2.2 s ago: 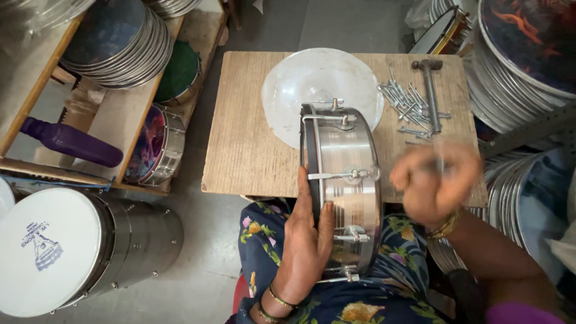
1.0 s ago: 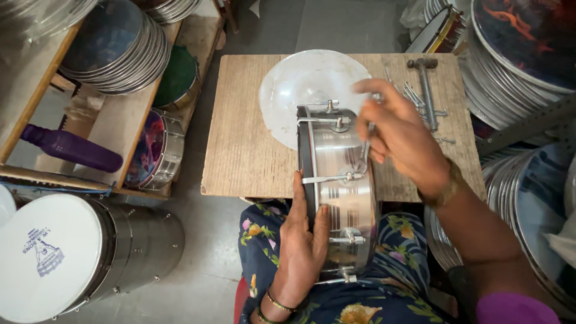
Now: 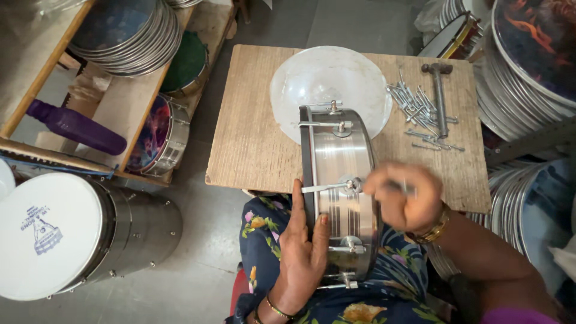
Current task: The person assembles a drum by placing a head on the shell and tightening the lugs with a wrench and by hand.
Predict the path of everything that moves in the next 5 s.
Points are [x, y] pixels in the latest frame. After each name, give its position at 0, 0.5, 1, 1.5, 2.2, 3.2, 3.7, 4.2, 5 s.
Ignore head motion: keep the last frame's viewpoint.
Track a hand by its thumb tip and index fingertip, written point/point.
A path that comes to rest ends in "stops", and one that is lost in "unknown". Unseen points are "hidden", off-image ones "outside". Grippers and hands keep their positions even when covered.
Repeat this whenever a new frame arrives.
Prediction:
steel snare drum: [340, 193] [337, 195] [344, 193] [330, 188] [334, 184] stops
open-ended steel wrench: [385, 187] [396, 147] [442, 164] [421, 175] [413, 227] [380, 222] [399, 190] [379, 168] [388, 227]
left hand: [321, 217]/[293, 182] [316, 220]/[288, 185] [326, 244]/[299, 210] [308, 217]/[279, 186] [329, 228]/[292, 192] [320, 231]/[290, 197] stops
right hand: [383, 181]/[384, 162] [413, 118]/[403, 100] [470, 148]/[463, 130] [441, 166]/[445, 143] [420, 231]/[446, 224] [386, 228]/[397, 209] [405, 178]/[422, 159] [384, 145]/[373, 121] [393, 231]/[410, 200]

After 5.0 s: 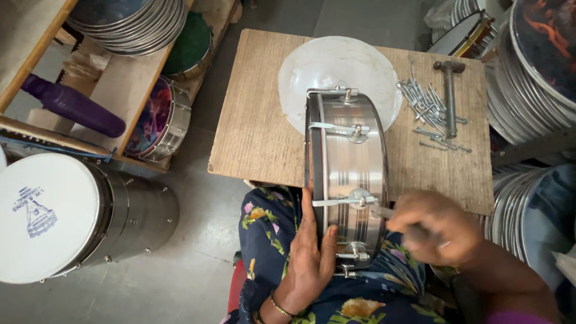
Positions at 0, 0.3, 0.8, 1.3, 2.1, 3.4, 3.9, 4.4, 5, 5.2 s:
steel snare drum: [347, 180] [348, 181] [349, 179] [349, 180] [347, 180] [349, 162] [378, 175] [354, 181] [354, 174] [354, 174]
open-ended steel wrench: [407, 227] [377, 170] [404, 183] [402, 222] [398, 201] [420, 165] [433, 180] [457, 192] [421, 210] [405, 170]
left hand: [332, 227]/[302, 189] [332, 228]/[302, 191] [332, 228]/[303, 191] [332, 228]/[303, 191] [328, 221]/[297, 183] [326, 213]/[298, 178] [350, 211]/[325, 170] [333, 216]/[305, 177] [338, 221]/[314, 182] [341, 224]/[318, 185]
right hand: [410, 231]/[435, 201] [384, 143]/[373, 119] [399, 173]/[403, 146] [396, 220]/[399, 209] [388, 202]/[400, 183] [446, 159]/[446, 144] [461, 171]/[464, 153] [480, 192]/[488, 165] [418, 201]/[437, 194] [415, 143]/[410, 126]

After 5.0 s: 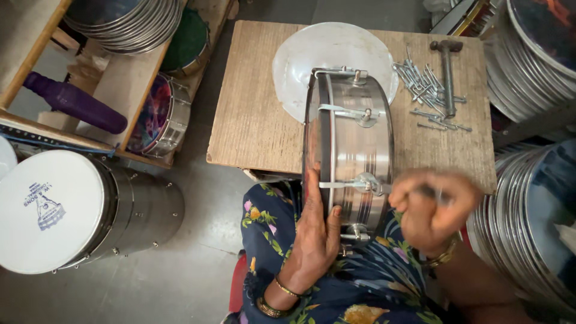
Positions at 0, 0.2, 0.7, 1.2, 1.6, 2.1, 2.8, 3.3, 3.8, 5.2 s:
open-ended steel wrench: [419, 191] [401, 152] [425, 181] [408, 221] [436, 191] [400, 157] [417, 157] [393, 158] [413, 199] [400, 161]
right hand: [416, 182]/[435, 174] [410, 123]/[404, 106] [416, 170]/[430, 154] [411, 226]/[437, 224] [453, 188]/[481, 174] [412, 143]/[414, 117] [431, 144]/[437, 116] [405, 137]/[405, 109] [401, 191]/[417, 175] [410, 143]/[410, 116]

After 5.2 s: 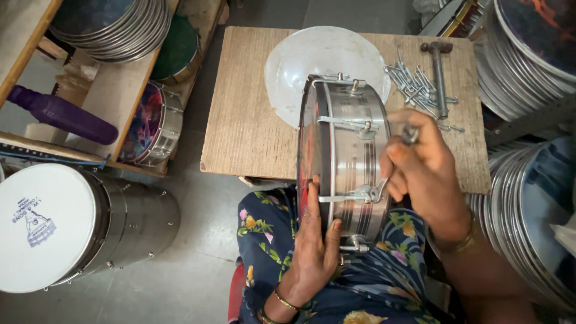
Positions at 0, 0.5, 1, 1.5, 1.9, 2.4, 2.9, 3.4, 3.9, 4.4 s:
open-ended steel wrench: [393, 167] [410, 193] [400, 221] [429, 224] [393, 166] [389, 165] [416, 204] [439, 203] [399, 165] [402, 170]
left hand: [337, 221]/[307, 184] [334, 221]/[313, 195] [334, 221]/[314, 195] [334, 223]/[315, 196] [335, 220]/[314, 193] stops
right hand: [402, 149]/[402, 121] [405, 187]/[420, 166] [398, 219]/[412, 209] [414, 230]/[411, 228] [395, 146]/[390, 119] [397, 148]/[393, 123] [409, 200]/[421, 183] [441, 204]/[463, 184] [402, 144]/[396, 118] [409, 149]/[408, 125]

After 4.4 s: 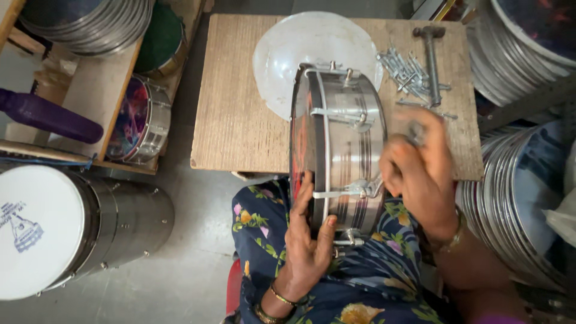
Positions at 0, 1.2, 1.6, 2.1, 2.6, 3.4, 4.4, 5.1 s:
steel snare drum: [338, 158] [338, 158] [337, 161] [338, 158] [335, 159] [333, 157] [335, 161] [342, 171]
open-ended steel wrench: [394, 163] [409, 205] [394, 165] [409, 189] [417, 198] [421, 189] [375, 151] [400, 156]
left hand: [332, 216]/[306, 184] [331, 216]/[306, 182] [330, 219]/[306, 183] [329, 219]/[306, 182] [329, 216]/[304, 181] [328, 216]/[305, 181] [329, 211]/[306, 174] [331, 141]/[310, 99]
right hand: [401, 142]/[400, 118] [404, 201]/[422, 182] [399, 149]/[400, 121] [410, 186]/[417, 167] [421, 190]/[438, 172] [427, 182]/[444, 159] [377, 118]/[365, 98] [410, 134]/[415, 107]

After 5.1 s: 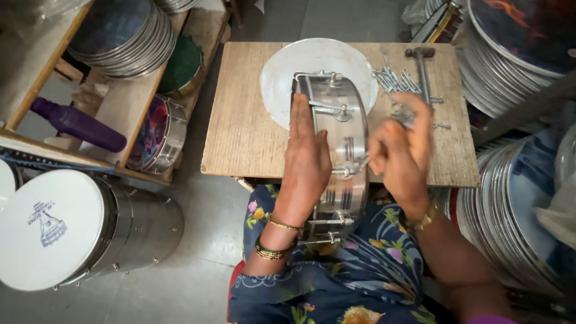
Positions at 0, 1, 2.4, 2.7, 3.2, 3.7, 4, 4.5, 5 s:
steel snare drum: [331, 160] [326, 154] [316, 173] stops
open-ended steel wrench: [380, 144] [375, 157] [379, 187] [385, 214] [365, 149] [354, 156] [368, 206] [374, 162] [356, 158]
left hand: [322, 134]/[302, 97] [318, 145]/[301, 107] [315, 215]/[293, 186] [308, 215]/[281, 184] [311, 219]/[288, 185] [310, 217]/[286, 186] [314, 220]/[289, 190] stops
right hand: [387, 125]/[391, 101] [369, 153]/[369, 134] [381, 188]/[390, 168] [389, 216]/[400, 204] [369, 127]/[360, 105] [357, 134]/[348, 118] [373, 213]/[388, 198] [379, 151]/[379, 122] [357, 137]/[349, 121]

